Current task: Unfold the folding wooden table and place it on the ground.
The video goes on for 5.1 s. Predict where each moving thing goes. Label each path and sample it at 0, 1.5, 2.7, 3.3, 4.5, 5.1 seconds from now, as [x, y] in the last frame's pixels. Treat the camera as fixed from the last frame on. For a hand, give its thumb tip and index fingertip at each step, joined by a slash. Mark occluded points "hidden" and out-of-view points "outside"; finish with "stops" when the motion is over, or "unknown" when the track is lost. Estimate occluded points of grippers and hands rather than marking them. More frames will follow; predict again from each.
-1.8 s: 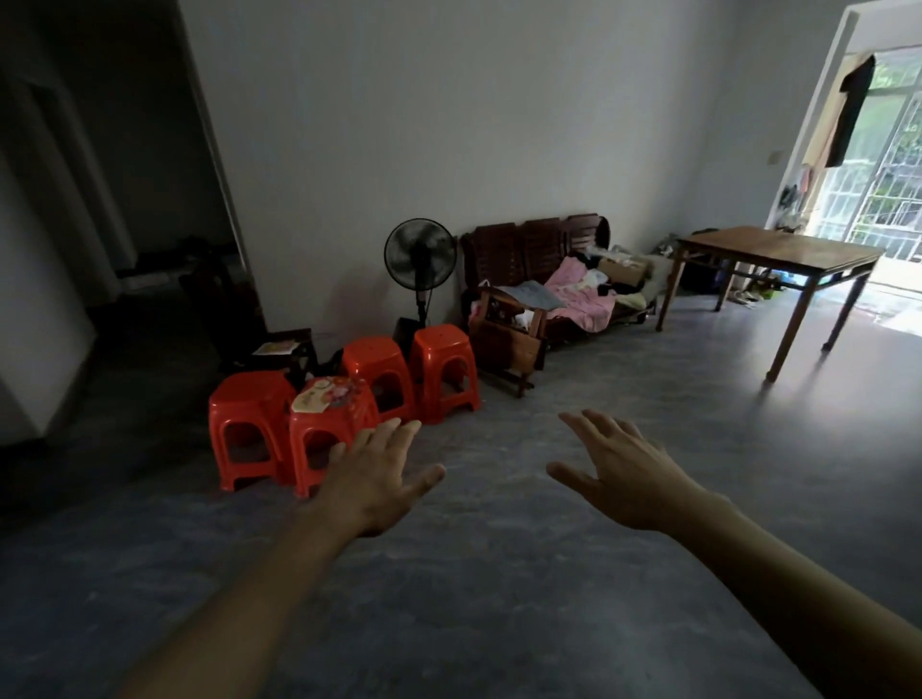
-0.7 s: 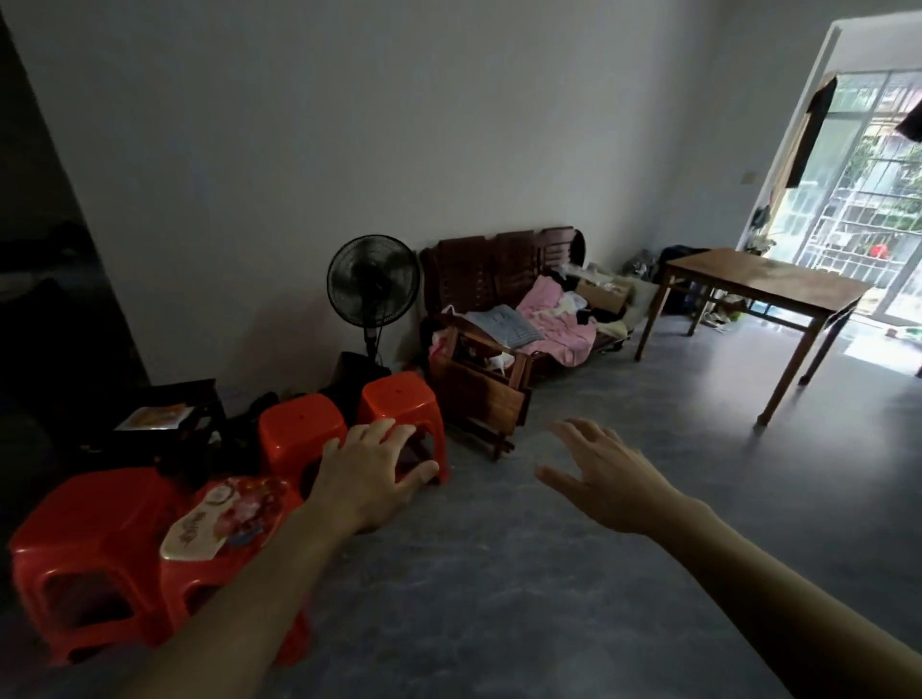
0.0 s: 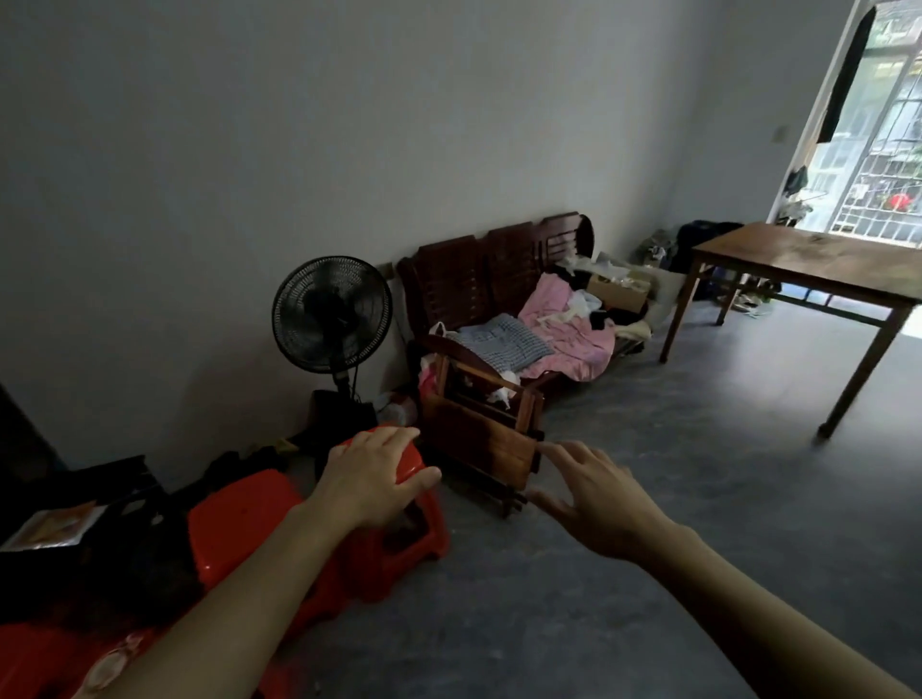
folding wooden table: [480, 432] [480, 432] [485, 427] [479, 434] [583, 406] [679, 480]
left hand: [437, 468]/[416, 425] [490, 315]/[481, 313] [476, 378]/[477, 372] [468, 382]/[468, 381] [575, 328]/[575, 331] [672, 378]/[680, 373]
right hand: [527, 487]/[529, 437] [522, 314]/[527, 311] [498, 385]/[507, 384] [492, 393]/[496, 395] [610, 355]/[617, 358] [679, 402]/[682, 409]

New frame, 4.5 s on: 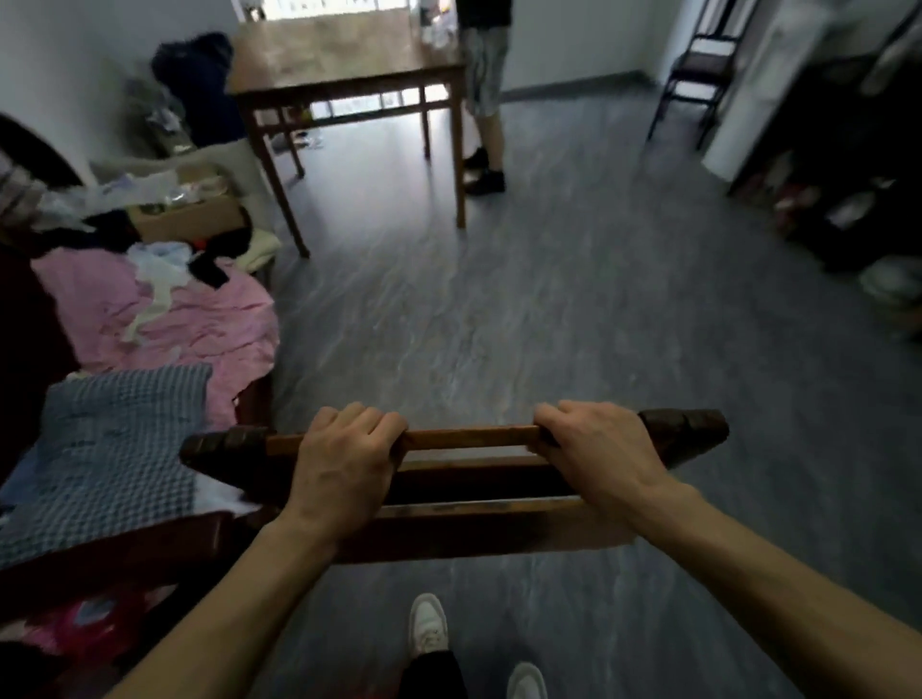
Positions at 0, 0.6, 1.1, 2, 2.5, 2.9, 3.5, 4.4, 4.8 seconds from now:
folding wooden table: [464, 487] [705, 461] [854, 575] outside outside outside outside outside outside
left hand: [398, 441]/[393, 441] [656, 398]/[667, 383] [868, 510]/[866, 498] outside outside outside outside outside [693, 685]/outside
right hand: [526, 440]/[544, 436] [827, 482]/[842, 489] outside outside outside outside outside outside outside

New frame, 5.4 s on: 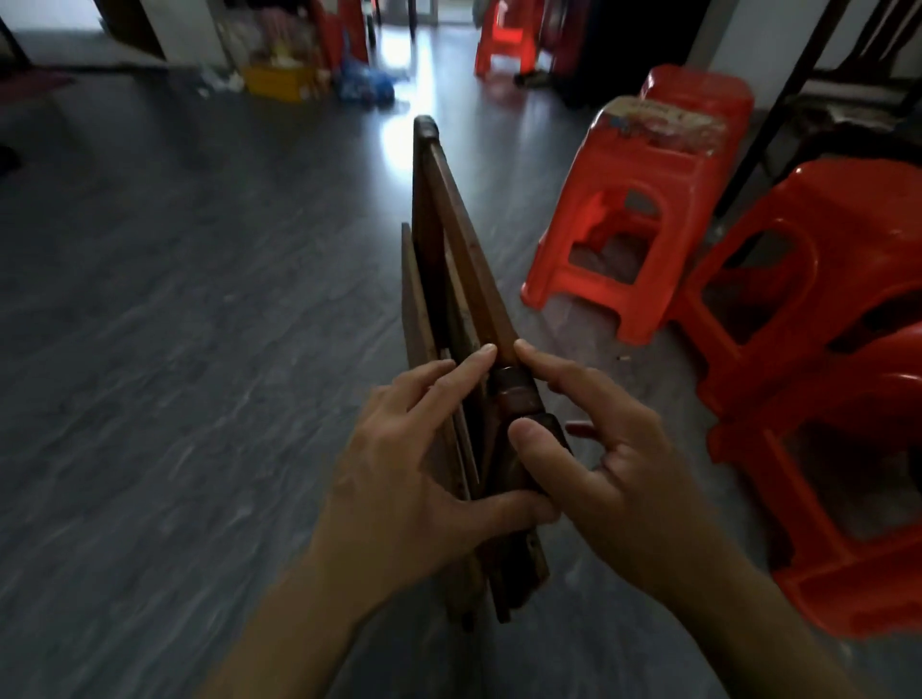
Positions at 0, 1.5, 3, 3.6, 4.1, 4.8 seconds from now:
folding wooden table: [461, 339] [468, 416] [360, 454] [381, 427] [449, 427] [446, 427]
left hand: [556, 511]/[494, 343] [496, 594]/[467, 544] [286, 637]/[284, 544] [311, 585]/[311, 517] [440, 569]/[426, 530] [452, 541]/[404, 475]
right hand: [528, 425]/[515, 338] [510, 572]/[523, 517] [518, 513]/[495, 480] [489, 530]/[487, 472] [455, 561]/[473, 496] [493, 546]/[503, 476]

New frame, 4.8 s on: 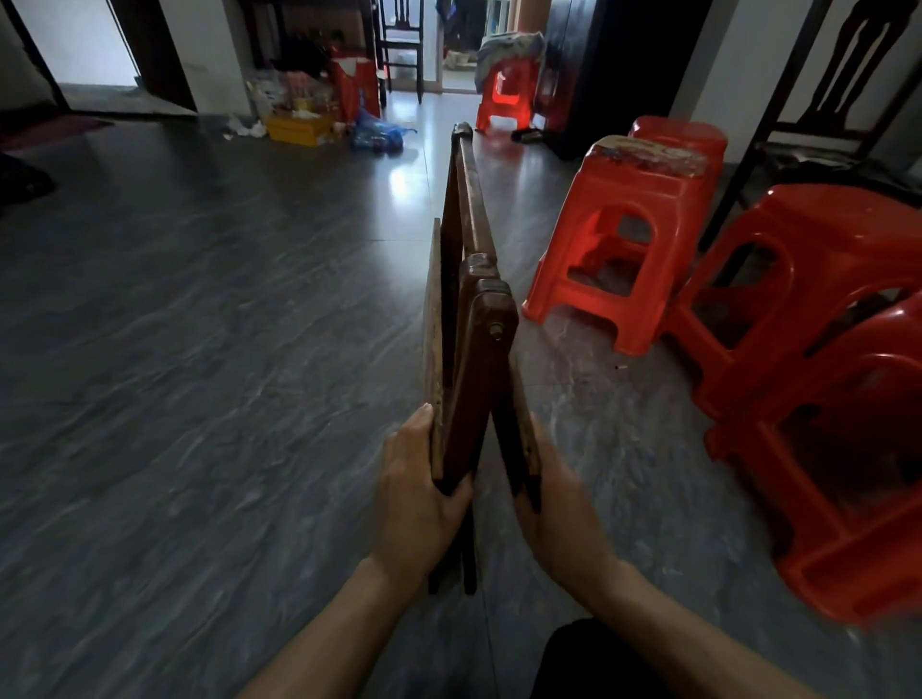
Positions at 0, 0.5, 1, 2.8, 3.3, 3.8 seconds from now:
folding wooden table: [473, 360] [502, 367] [460, 349] [390, 194] [396, 178] [402, 161]
left hand: [477, 468]/[433, 405] [478, 486]/[457, 424] [342, 476]/[360, 390] outside/[110, 198] unknown
right hand: [515, 471]/[524, 402] [584, 484]/[579, 402] [609, 475]/[592, 389] [675, 348]/[621, 270] unknown

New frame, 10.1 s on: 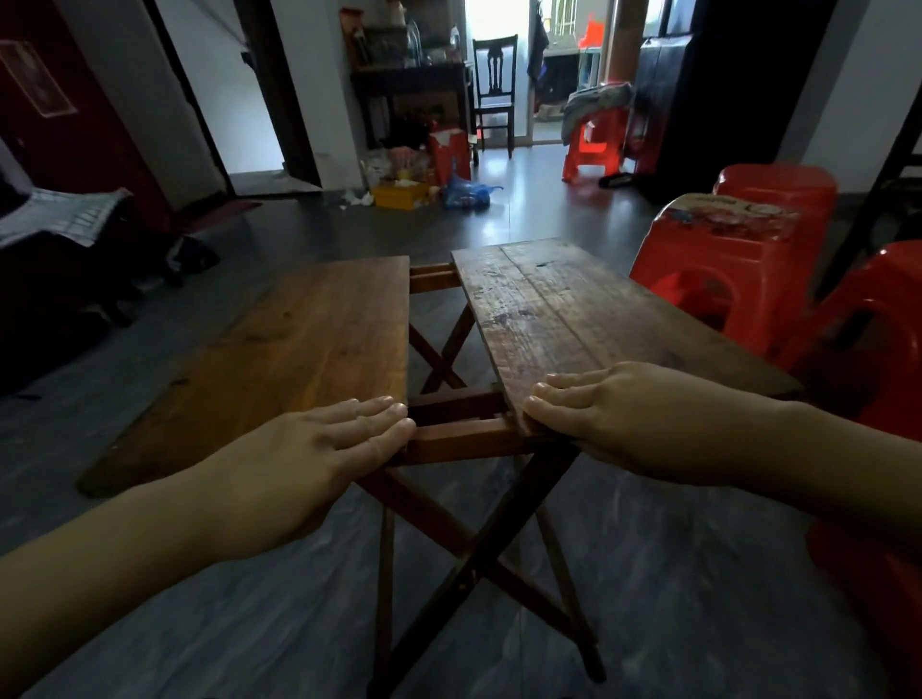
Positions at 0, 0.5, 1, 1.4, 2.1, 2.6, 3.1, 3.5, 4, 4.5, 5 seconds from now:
folding wooden table: hidden [421, 382] [411, 403] [407, 409] [386, 422] [382, 419] [370, 438] stops

